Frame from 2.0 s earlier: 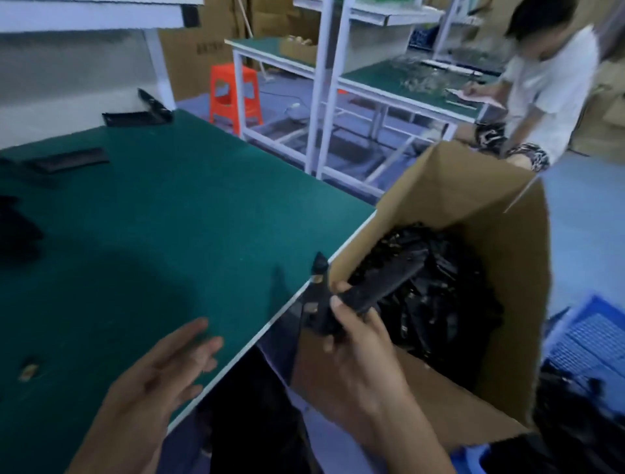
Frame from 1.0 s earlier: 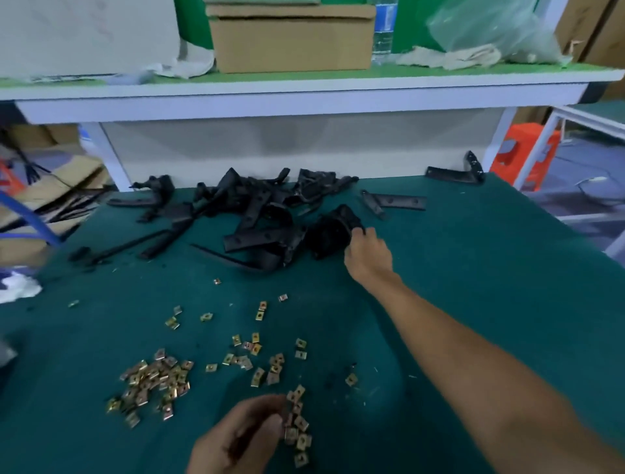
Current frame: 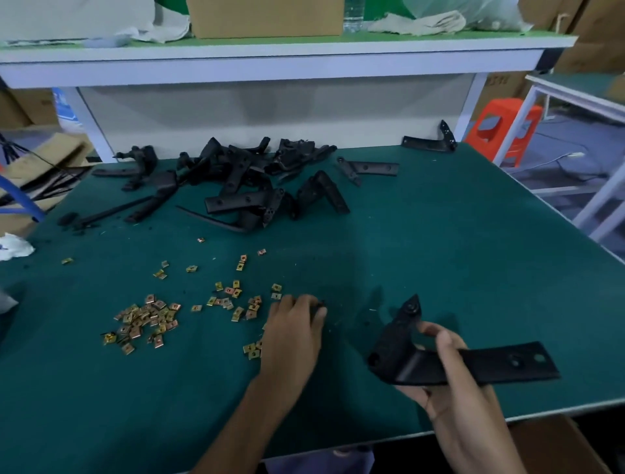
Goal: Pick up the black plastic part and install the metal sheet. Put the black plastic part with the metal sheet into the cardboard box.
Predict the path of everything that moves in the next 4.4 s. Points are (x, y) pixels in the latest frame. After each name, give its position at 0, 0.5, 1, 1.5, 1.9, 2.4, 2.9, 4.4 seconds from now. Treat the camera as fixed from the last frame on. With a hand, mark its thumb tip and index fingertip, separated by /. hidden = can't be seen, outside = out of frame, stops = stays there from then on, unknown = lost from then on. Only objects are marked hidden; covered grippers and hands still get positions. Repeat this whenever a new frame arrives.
black plastic bracket: (444, 364) (467, 354) (442, 346) (435, 357) (412, 343) (441, 327) (420, 333) outside
small brass metal clip: hidden (335, 313) (331, 327) (354, 344) (346, 348) (374, 340) (353, 359) outside
small brass metal clip: hidden hidden hidden hidden hidden hidden (342, 319) outside
left hand: (322, 305)/(317, 303) (329, 315)/(341, 317) (331, 334)/(344, 329) (355, 351)/(357, 346) (351, 350)/(365, 345) (272, 281)/(273, 282) (336, 320)/(343, 310) (389, 386)/(428, 373)
right hand: (438, 335)/(410, 326) (420, 332)/(406, 315) (402, 354)/(388, 315) (390, 349)/(393, 317) (372, 346)/(388, 336) (398, 344)/(409, 331) (376, 339)/(376, 332) outside

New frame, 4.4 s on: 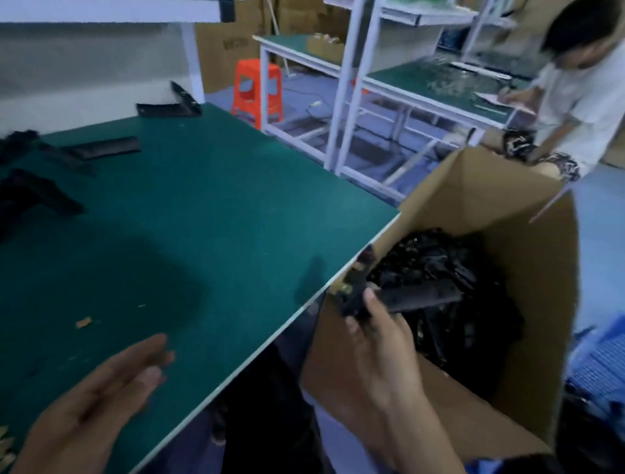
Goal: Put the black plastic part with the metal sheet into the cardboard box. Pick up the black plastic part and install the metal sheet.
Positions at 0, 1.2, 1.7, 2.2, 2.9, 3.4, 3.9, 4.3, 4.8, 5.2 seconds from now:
black plastic bracket: (93, 150) hidden (203, 348) (286, 299) (246, 283) (246, 282) hidden hidden hidden hidden
small brass metal clip: (84, 323) (84, 323) (84, 323) (64, 336) (5, 376) outside hidden hidden hidden hidden

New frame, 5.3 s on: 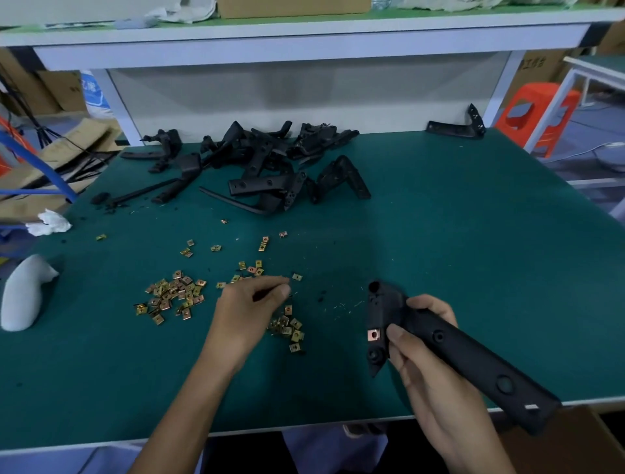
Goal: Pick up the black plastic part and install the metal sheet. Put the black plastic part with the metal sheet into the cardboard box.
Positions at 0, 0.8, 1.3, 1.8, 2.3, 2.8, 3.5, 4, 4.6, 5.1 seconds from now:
black plastic bracket: hidden (447, 341) (484, 403) hidden hidden hidden hidden hidden hidden hidden
black plastic bracket: (347, 172) (347, 172) (347, 172) (347, 172) (341, 173) (419, 146) (406, 267) (413, 280) (425, 288) (420, 292)
small brass metal clip: hidden (376, 353) (420, 408) hidden hidden hidden hidden hidden hidden hidden
small brass metal clip: hidden (357, 308) (405, 359) hidden hidden hidden hidden hidden hidden hidden
small brass metal clip: hidden hidden hidden hidden hidden hidden (274, 300) (317, 290) (350, 312) (348, 332)

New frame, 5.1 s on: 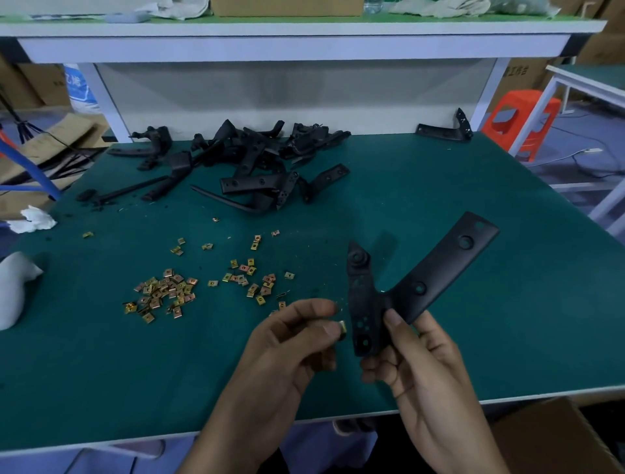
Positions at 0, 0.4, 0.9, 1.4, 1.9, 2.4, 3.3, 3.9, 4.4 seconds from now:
black plastic bracket: (412, 287) (409, 293) (402, 296) (412, 296) (421, 284) (421, 282) (414, 282) (431, 281) (432, 286)
small brass metal clip: (342, 327) (345, 328) (347, 336) (361, 323) (365, 314) (362, 314) (354, 318) (377, 317) (374, 321)
small brass metal clip: hidden hidden hidden hidden hidden hidden (346, 276) (370, 275) (371, 280)
left hand: (350, 340)/(342, 315) (356, 335)/(342, 312) (359, 345)/(346, 318) (306, 287)/(319, 286) (309, 277)/(311, 275) (306, 278)/(314, 273) (345, 286)/(353, 275) (383, 302)/(371, 276) (378, 309)/(368, 276)
right hand: (385, 321)/(370, 312) (382, 324)/(368, 314) (379, 330)/(366, 322) (383, 323)/(371, 312) (390, 314)/(378, 298) (385, 314)/(373, 295) (381, 307)/(369, 296) (397, 315)/(376, 301) (394, 315)/(379, 301)

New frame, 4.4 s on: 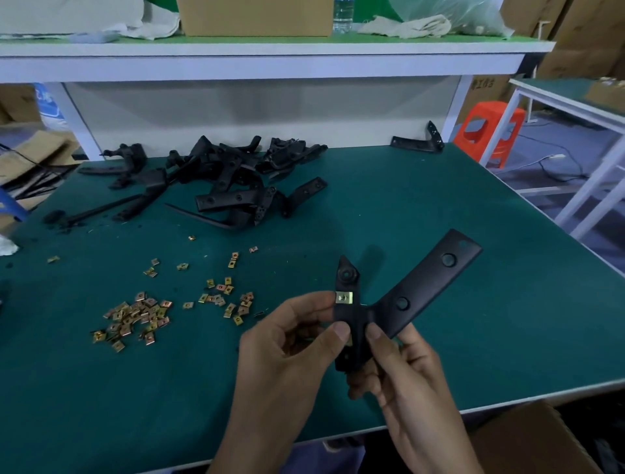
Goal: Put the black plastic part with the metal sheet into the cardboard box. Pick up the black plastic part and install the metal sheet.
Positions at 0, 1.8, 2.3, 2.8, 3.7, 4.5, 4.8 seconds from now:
black plastic bracket: (303, 193) (300, 200) (354, 366) (411, 382) (371, 324) (369, 357) (381, 356)
small brass metal clip: hidden hidden hidden hidden (294, 326) (316, 375) (327, 369)
right hand: (367, 332)/(352, 319) (319, 202)/(307, 183) unknown

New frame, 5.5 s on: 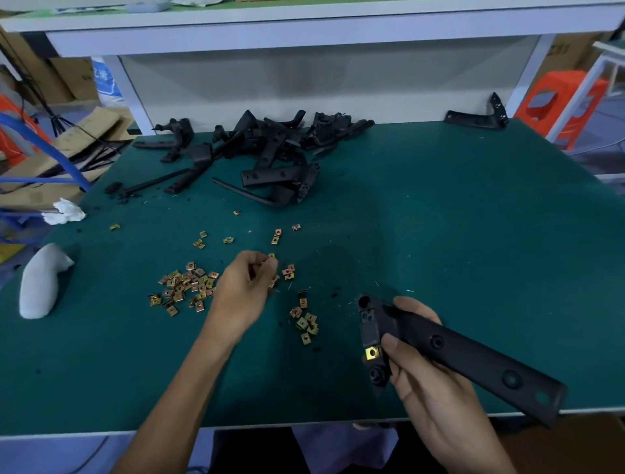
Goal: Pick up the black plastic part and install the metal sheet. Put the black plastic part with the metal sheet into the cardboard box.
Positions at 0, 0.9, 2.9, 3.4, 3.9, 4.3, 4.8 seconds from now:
black plastic bracket: (439, 344) (460, 329) hidden hidden hidden hidden hidden
black plastic bracket: (279, 175) (279, 175) (286, 169) (401, 230) (442, 312) (427, 298) (442, 293)
small brass metal clip: (371, 353) (378, 339) hidden hidden hidden hidden hidden
small brass metal clip: (271, 257) (359, 296) hidden hidden hidden hidden hidden
small brass metal clip: hidden hidden hidden hidden hidden (310, 298) (331, 300)
left hand: (273, 257)/(272, 262) (353, 304)/(361, 292) (390, 277)/(391, 277) (326, 327)/(321, 304) (321, 316)/(310, 312) (313, 306)/(321, 298) (356, 307)/(347, 297)
right hand: (387, 344)/(390, 304) (396, 315)/(401, 277) (301, 180)/(289, 163) (393, 233)/(405, 243) (406, 324)/(399, 304) (374, 328)/(382, 298) (399, 299)/(395, 284)

